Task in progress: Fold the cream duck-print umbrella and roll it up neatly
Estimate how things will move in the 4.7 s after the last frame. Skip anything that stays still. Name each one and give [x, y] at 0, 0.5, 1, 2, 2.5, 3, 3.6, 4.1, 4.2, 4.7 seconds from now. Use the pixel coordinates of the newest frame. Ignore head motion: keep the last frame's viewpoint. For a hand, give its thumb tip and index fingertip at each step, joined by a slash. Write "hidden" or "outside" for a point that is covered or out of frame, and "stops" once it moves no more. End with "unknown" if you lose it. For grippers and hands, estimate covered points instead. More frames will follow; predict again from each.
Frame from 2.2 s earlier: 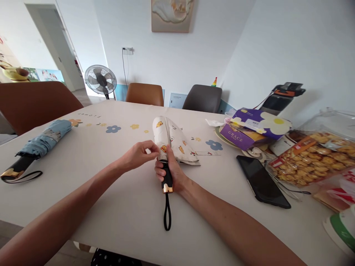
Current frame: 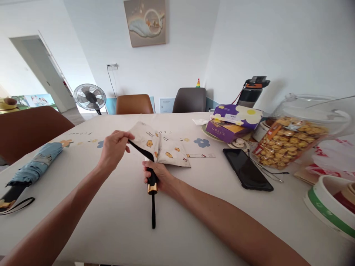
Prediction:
left hand: [127, 139]/[134, 139] [122, 156]/[126, 153] [116, 158]/[118, 157] [124, 132]/[124, 138] [122, 139]/[124, 141] [149, 140]/[146, 138] [142, 140]/[148, 140] [161, 144]/[162, 138] [176, 151]/[178, 146] [184, 151]/[185, 154]
right hand: [142, 162]/[145, 165] [155, 148]/[148, 164] [156, 149]/[149, 167] [143, 161]/[147, 166] [141, 163]/[145, 171] [140, 165]/[143, 172] [136, 167]/[137, 169] [142, 162]/[144, 164] [143, 162]/[144, 165] [145, 160]/[147, 165]

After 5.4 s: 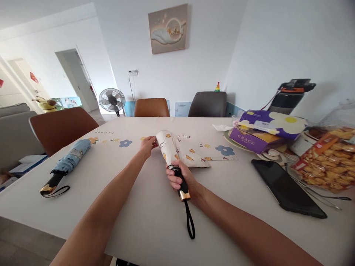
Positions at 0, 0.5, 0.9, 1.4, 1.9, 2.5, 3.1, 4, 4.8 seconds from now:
left hand: [158, 137]/[157, 138] [156, 137]/[155, 139] [158, 141]/[156, 141] [156, 144]/[156, 141] [167, 145]/[164, 145] [175, 154]/[169, 154] [167, 136]/[165, 141] [199, 153]/[205, 152] [147, 148]/[149, 146]

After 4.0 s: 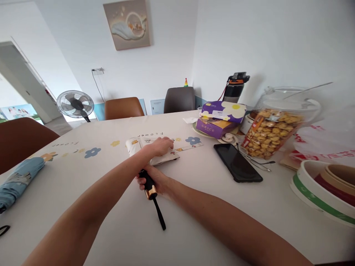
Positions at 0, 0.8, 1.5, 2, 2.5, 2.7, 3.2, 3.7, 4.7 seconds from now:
cream duck-print umbrella: [141, 160] [139, 157] [138, 158] [134, 161] [134, 161] [134, 161] [138, 158] [134, 160] [140, 159]
left hand: [169, 148]/[173, 145] [113, 153]/[115, 150] [106, 163]/[105, 166] [106, 151]/[108, 149] [110, 143]/[108, 152] [108, 143]/[109, 150] [138, 147]/[132, 142] [130, 143]/[138, 147] [126, 143]/[125, 143]
right hand: [136, 165]/[139, 170] [134, 167]/[137, 170] [140, 157]/[141, 170] [135, 166]/[140, 171] [134, 168]/[138, 172] [134, 169]/[138, 174] [135, 167]/[137, 174] [132, 169]/[136, 177] [136, 163]/[138, 169]

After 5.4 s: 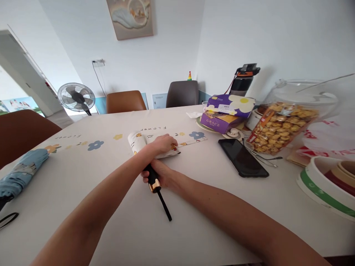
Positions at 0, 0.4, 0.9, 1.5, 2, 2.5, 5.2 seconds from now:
left hand: [171, 146]/[178, 147] [172, 137]/[176, 141] [159, 126]/[162, 126] [116, 147]/[119, 145] [114, 156]/[120, 157] [118, 159]/[124, 163] [129, 135]/[134, 138]
right hand: [142, 164]/[141, 163] [141, 166]/[140, 164] [138, 164]/[140, 165] [139, 158]/[140, 161] [145, 147]/[143, 163] [143, 149]/[143, 164] [139, 155]/[140, 170]

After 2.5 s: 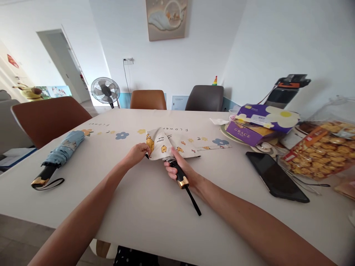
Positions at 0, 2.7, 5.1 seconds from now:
left hand: [144, 152]/[149, 157] [155, 131]/[159, 135] [191, 151]/[199, 150]
right hand: [171, 147]/[169, 161] [167, 152]/[166, 166] [165, 148]/[163, 154]

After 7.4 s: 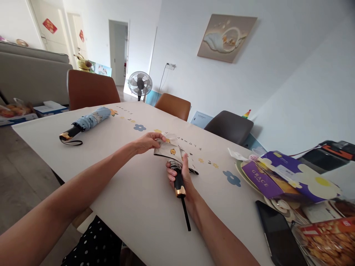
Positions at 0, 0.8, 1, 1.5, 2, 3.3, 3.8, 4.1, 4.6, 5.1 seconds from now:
cream duck-print umbrella: [174, 157] [173, 154] [172, 156] [170, 156] [167, 153] hidden [172, 156] stops
left hand: [161, 147]/[165, 141] [140, 129]/[138, 121] [172, 143]/[176, 135] [175, 141]/[175, 143] [171, 138]/[173, 146] unknown
right hand: [184, 153]/[169, 164] [172, 158]/[169, 164] [170, 158]/[167, 167] [166, 162]/[164, 168] [165, 159]/[159, 165] unknown

